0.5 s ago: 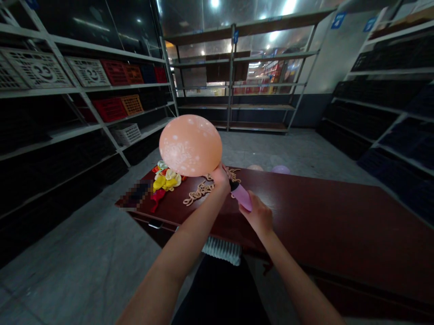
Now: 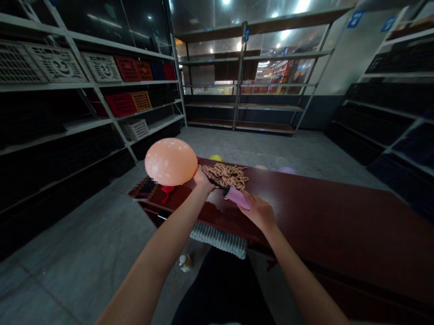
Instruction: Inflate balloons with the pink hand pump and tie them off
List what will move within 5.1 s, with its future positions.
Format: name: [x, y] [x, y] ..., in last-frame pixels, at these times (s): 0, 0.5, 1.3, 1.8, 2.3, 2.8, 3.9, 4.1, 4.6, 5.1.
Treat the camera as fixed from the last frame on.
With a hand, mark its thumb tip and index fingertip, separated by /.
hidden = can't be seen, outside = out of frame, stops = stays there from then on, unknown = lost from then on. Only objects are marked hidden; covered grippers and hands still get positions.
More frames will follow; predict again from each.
peach printed balloon: [172, 162] [157, 136] [183, 157] [153, 145] [182, 137] [175, 153] [181, 149] [174, 141] [162, 134] [167, 139]
pink hand pump: [235, 196] [239, 192] [237, 194] [235, 194] [243, 190] [237, 193] [223, 194] [220, 195] [234, 210] [239, 213]
left hand: [204, 166]/[203, 173] [189, 143]/[192, 153] [212, 165]/[212, 173] [187, 152]/[187, 160] [215, 148]/[219, 161] [206, 160]/[208, 169] [205, 153]/[197, 160] [206, 151]/[197, 157] [195, 146]/[189, 148] [196, 147]/[189, 150]
right hand: [242, 203]/[242, 192] [243, 201]/[246, 190] [242, 201]/[244, 190] [240, 204]/[241, 191] [246, 200]/[250, 188] [239, 205]/[241, 190] [228, 186]/[211, 200] [226, 186]/[213, 199] [243, 203]/[228, 216] [247, 207]/[235, 220]

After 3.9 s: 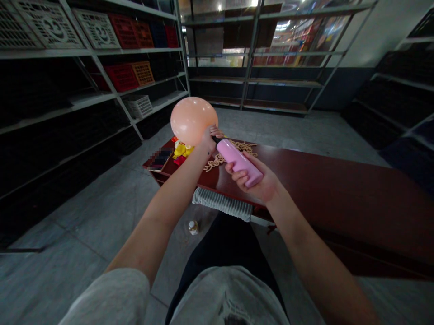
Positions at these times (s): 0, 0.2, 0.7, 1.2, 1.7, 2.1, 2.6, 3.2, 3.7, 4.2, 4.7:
peach printed balloon: [193, 120] [186, 111] [174, 104] [179, 109] [199, 103] [183, 104] [150, 100] [175, 122] [162, 100] [144, 68] [204, 101]
pink hand pump: [237, 161] [235, 162] [247, 174] [253, 177] [245, 164] [237, 167] [245, 165] [251, 156] [243, 163] [248, 164] [251, 164]
left hand: [218, 125]/[209, 132] [217, 124]/[210, 129] [206, 118]/[201, 120] [208, 119]/[201, 122] [228, 122]/[220, 126] [214, 125]/[209, 127] [191, 117]/[191, 123] [215, 122]/[223, 136] unknown
right hand: [242, 153]/[225, 167] [241, 153]/[228, 165] [256, 170]/[242, 179] [261, 172]/[249, 182] [251, 159]/[235, 164] [243, 164]/[230, 169] [248, 177]/[247, 157] [255, 166]/[253, 146] [253, 173]/[253, 160] [250, 174]/[253, 162] [252, 173]/[256, 163]

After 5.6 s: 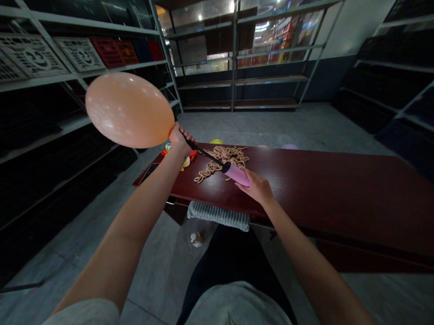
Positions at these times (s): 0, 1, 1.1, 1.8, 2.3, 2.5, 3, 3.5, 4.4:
peach printed balloon: [130, 110] [170, 130] [164, 138] [142, 76] [186, 111] [175, 119] [136, 133] [145, 82] [150, 138]
pink hand pump: [234, 172] [235, 173] [233, 174] [242, 168] [244, 169] [238, 171] [232, 175] [242, 169] [233, 175]
left hand: [178, 122]/[180, 133] [208, 143]/[208, 150] [199, 144]/[198, 150] [198, 105]/[202, 120] [225, 133]/[226, 144] [216, 143]/[215, 149] [186, 140]/[187, 148] [206, 111]/[211, 126] [191, 144]/[193, 152]

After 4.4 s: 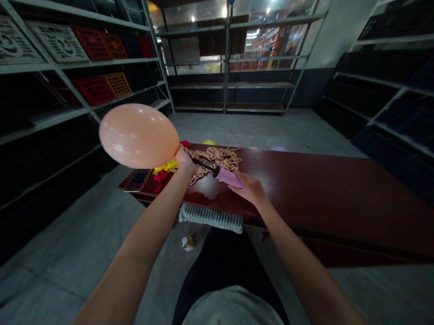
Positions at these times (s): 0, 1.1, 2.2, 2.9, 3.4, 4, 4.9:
peach printed balloon: [139, 136] [179, 97] [113, 71] [172, 103] [137, 136] [164, 71] [141, 136]
pink hand pump: [227, 176] [236, 169] [232, 173] [235, 170] [226, 176] [236, 168] [224, 177]
left hand: [184, 144]/[185, 152] [222, 131]/[223, 141] [175, 104]/[181, 123] [218, 134]/[220, 143] [185, 144]/[186, 151] [215, 114]/[218, 131] [188, 147]/[188, 155]
right hand: [230, 184]/[232, 174] [237, 178]/[242, 168] [234, 182]/[237, 170] [236, 178]/[240, 168] [231, 184]/[233, 173] [236, 178]/[242, 168] [230, 184]/[232, 174]

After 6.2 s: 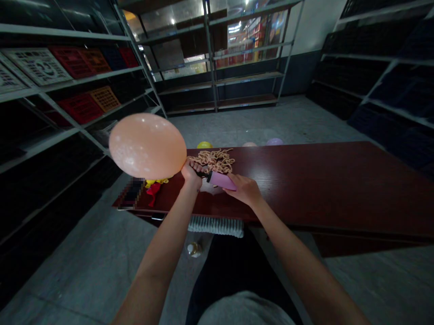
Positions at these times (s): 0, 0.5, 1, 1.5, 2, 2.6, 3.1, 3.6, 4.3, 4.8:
peach printed balloon: [148, 146] [88, 144] [180, 109] [166, 135] [89, 114] [182, 100] [158, 149] [104, 129] [177, 108] [150, 148]
pink hand pump: [220, 180] [220, 180] [234, 169] [223, 174] [222, 178] [236, 169] [222, 174] [221, 178] [233, 169] [223, 176]
left hand: [191, 158]/[191, 167] [155, 145]/[159, 157] [215, 129]/[216, 140] [201, 150]/[199, 154] [162, 130]/[163, 142] [219, 129]/[219, 141] [193, 150]/[190, 156] [158, 134]/[158, 145] [217, 129]/[216, 141] [190, 149]/[189, 158]
right hand: [226, 187]/[228, 177] [225, 188]/[226, 177] [234, 177]/[238, 168] [229, 182]/[232, 172] [227, 186]/[228, 175] [235, 177]/[239, 169] [227, 184]/[230, 172] [226, 187]/[227, 174] [234, 177]/[239, 169] [227, 185]/[229, 173]

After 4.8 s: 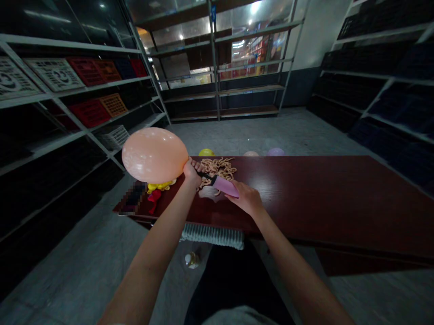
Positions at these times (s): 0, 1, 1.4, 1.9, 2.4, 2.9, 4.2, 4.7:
peach printed balloon: [155, 155] [168, 76] [178, 117] [143, 150] [121, 112] [183, 118] [170, 137] [239, 135]
pink hand pump: [224, 185] [236, 179] [233, 180] [222, 188] [227, 184] [237, 177] [255, 205] [231, 198]
left hand: [193, 158]/[192, 166] [217, 125]/[217, 143] [213, 145]/[214, 155] [186, 158]/[186, 167] [174, 131]/[177, 142] [221, 141]/[222, 150] [193, 166]/[192, 175] [224, 171]/[221, 169]
right hand: [228, 194]/[230, 182] [235, 189]/[240, 181] [234, 188]/[240, 181] [229, 195]/[231, 185] [230, 192]/[233, 183] [237, 185]/[242, 177] [227, 202]/[225, 193] [228, 180]/[214, 166]

